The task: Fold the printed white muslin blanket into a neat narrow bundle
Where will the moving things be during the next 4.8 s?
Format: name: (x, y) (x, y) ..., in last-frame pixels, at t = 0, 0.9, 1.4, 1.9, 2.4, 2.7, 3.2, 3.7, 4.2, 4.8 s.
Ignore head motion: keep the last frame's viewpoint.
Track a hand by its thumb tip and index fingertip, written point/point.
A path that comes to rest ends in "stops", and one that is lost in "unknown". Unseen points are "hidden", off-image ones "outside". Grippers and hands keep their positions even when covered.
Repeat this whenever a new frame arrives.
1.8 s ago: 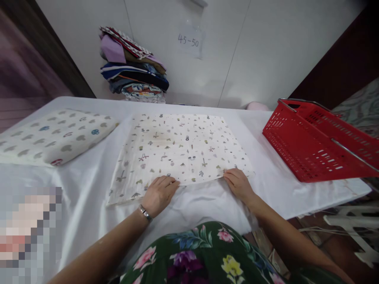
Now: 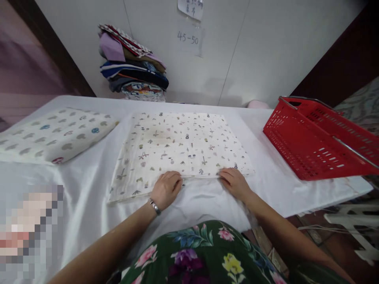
left hand: (180, 181)/(181, 182) (187, 182)/(189, 182) (198, 178)/(200, 178) (203, 178)/(203, 179) (204, 176)/(203, 177) (204, 179)/(204, 179) (203, 179)/(203, 181) (202, 178)/(202, 180) (206, 178)/(207, 177) (209, 177)/(208, 178)
right hand: (222, 179)/(218, 175) (222, 176)/(218, 174) (218, 176)/(215, 173) (220, 174)/(216, 175) (217, 176)/(214, 174) (219, 176)/(216, 176) (219, 177)/(215, 177) (217, 177)/(213, 174) (216, 176)/(212, 175) (213, 177)/(210, 174)

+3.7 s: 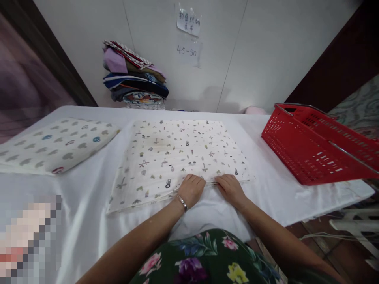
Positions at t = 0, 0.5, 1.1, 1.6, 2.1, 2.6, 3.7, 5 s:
left hand: (203, 185)/(203, 187) (207, 185)/(208, 183) (210, 184)/(209, 185) (209, 185)/(209, 187) (209, 186)/(212, 185) (209, 184)/(209, 186) (210, 179)/(208, 182) (219, 180)/(220, 180)
right hand: (218, 184)/(214, 181) (217, 182)/(213, 181) (214, 184)/(211, 181) (213, 185)/(210, 183) (229, 183)/(224, 179) (236, 182)/(230, 177) (225, 180)/(222, 179) (232, 180)/(229, 178)

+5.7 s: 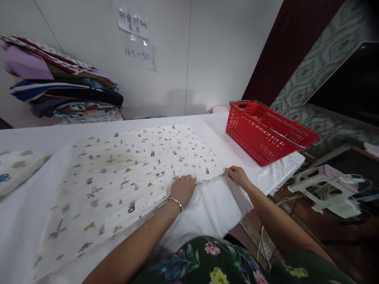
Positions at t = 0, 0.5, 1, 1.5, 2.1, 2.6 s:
left hand: (195, 184)/(195, 183) (194, 185)/(194, 184) (194, 187)/(194, 186) (193, 188)/(194, 187) (190, 190)/(193, 188) (185, 192)/(190, 190)

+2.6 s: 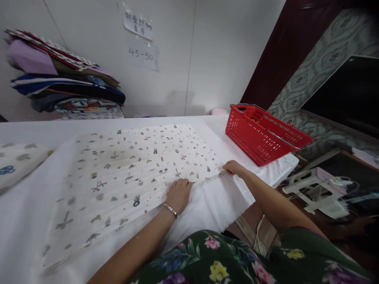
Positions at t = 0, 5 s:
printed white muslin blanket: (145, 163) (161, 180)
left hand: (187, 189)/(191, 187) outside
right hand: (223, 168)/(226, 170) (237, 184)/(233, 183)

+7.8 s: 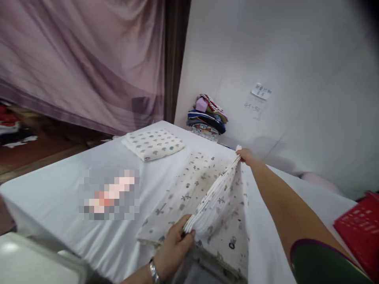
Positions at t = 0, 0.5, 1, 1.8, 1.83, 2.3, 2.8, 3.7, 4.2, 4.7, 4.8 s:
printed white muslin blanket: (212, 201) (194, 208) (191, 208) (196, 208) (195, 208) (195, 207) (194, 207) (197, 197) (198, 196) (205, 199) (215, 205)
left hand: (195, 232)/(199, 223) (155, 238)/(161, 233) (143, 234)/(151, 229) (158, 215)/(153, 221) (158, 216)/(153, 221) (154, 219)/(153, 224) (149, 219)/(148, 221) (152, 215)/(152, 211) (154, 212)/(152, 207) (169, 226)/(167, 210) (184, 246)/(180, 219)
right hand: (235, 150)/(235, 152) (195, 152)/(196, 154) (190, 153)/(192, 153) (189, 170)/(181, 171) (188, 170)/(181, 171) (188, 169)/(185, 170) (186, 169)/(181, 163) (223, 177)/(226, 170) (222, 194)/(221, 196) (240, 239)/(233, 233) (258, 240)/(251, 235)

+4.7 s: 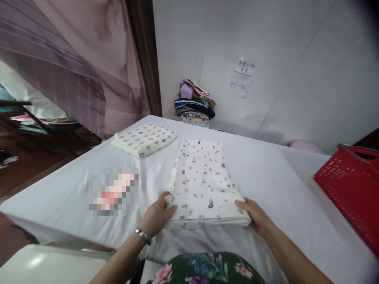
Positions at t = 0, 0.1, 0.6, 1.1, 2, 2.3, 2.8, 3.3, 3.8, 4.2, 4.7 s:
printed white muslin blanket: (203, 178) (213, 182) (230, 194) (231, 190) (216, 159) (218, 161) (222, 167) stops
left hand: (174, 206)/(171, 195) (191, 218)/(184, 199) (191, 177)/(188, 176) (201, 150)/(196, 149) (185, 149)/(177, 152) (184, 157)/(176, 155) (189, 172)/(184, 164) (221, 188)/(220, 185) stops
right hand: (237, 203)/(231, 200) (252, 201)/(246, 198) (283, 209)/(277, 208) (274, 211)/(273, 209) (254, 165)/(254, 166) (258, 181)/(259, 177) (263, 191)/(262, 182) (237, 189)/(234, 187) stops

